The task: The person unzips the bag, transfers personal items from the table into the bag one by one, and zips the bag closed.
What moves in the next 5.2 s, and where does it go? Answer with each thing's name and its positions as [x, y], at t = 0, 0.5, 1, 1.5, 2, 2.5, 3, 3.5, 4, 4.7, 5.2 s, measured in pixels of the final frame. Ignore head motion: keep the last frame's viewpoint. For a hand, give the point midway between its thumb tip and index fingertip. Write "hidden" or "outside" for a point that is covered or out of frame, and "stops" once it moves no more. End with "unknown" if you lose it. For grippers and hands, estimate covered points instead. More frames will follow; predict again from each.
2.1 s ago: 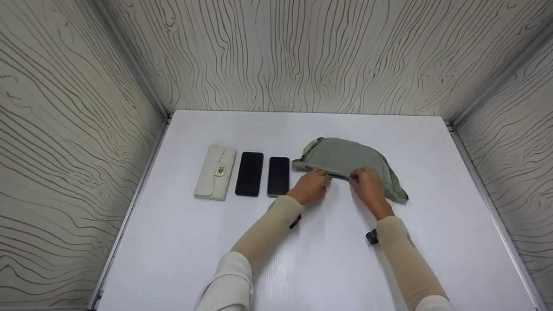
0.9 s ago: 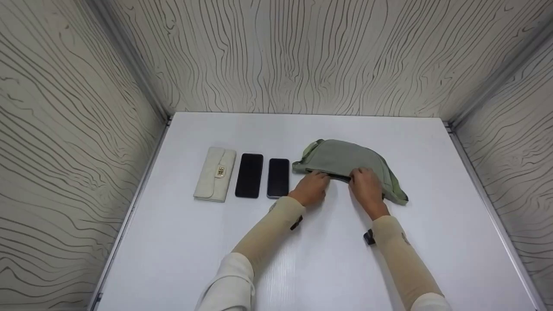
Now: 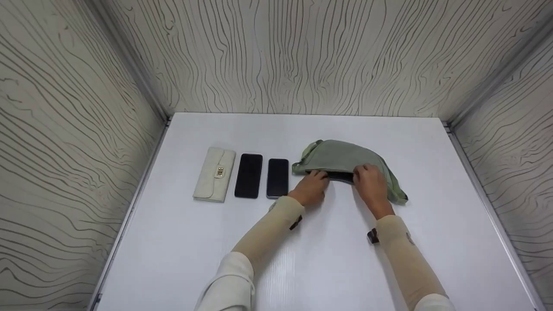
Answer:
left hand: [332, 192] [334, 191] [338, 195] [335, 196] [335, 196] [335, 195] [333, 195] [316, 183] [301, 175] [288, 172] [286, 173]
right hand: [362, 181] [366, 173] [366, 169] [370, 162] [374, 158] [371, 160] [369, 162] [367, 164] stops

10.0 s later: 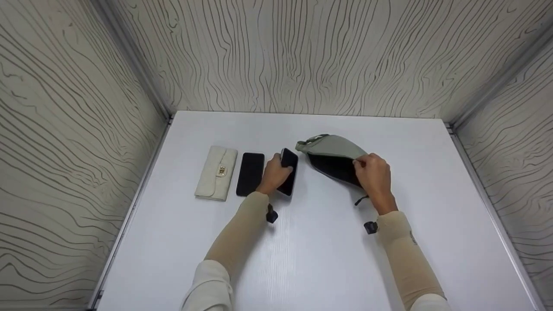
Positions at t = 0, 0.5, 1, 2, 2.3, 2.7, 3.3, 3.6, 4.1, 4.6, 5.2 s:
smaller black phone with silver edge: [288, 172] [291, 173] [295, 174] [305, 177] [307, 179] [310, 179] [314, 178] [315, 178] [316, 178] [319, 177] [322, 177]
left hand: [294, 169] [298, 169] [303, 172] [311, 173] [313, 174] [315, 175] [319, 175] [322, 176] [323, 175] [323, 174] [328, 175]

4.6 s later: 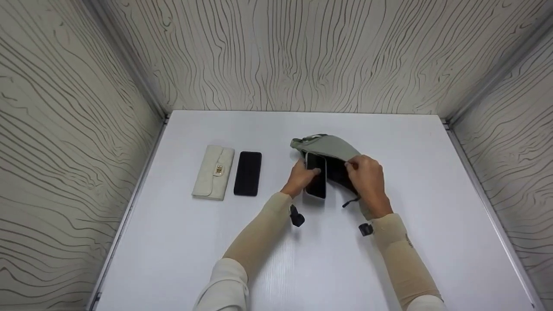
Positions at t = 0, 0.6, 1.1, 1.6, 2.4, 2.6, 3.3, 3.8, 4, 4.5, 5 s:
smaller black phone with silver edge: [316, 175] [320, 175] [324, 174] [327, 175] [330, 175] [329, 175] [332, 174] stops
left hand: [321, 172] [325, 173] [326, 172] [328, 173] stops

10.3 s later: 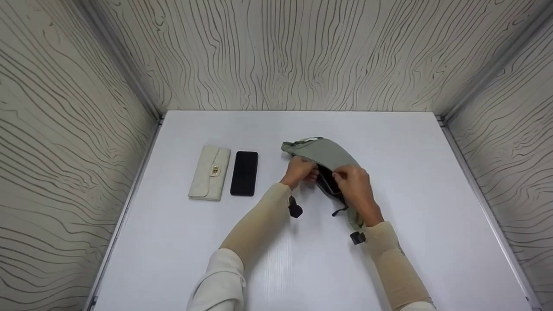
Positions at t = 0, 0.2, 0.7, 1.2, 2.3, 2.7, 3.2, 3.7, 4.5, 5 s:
left hand: [322, 175] [320, 174] [317, 170] [315, 166] [306, 159] [302, 158] [297, 159] [292, 156] [284, 155] [280, 154]

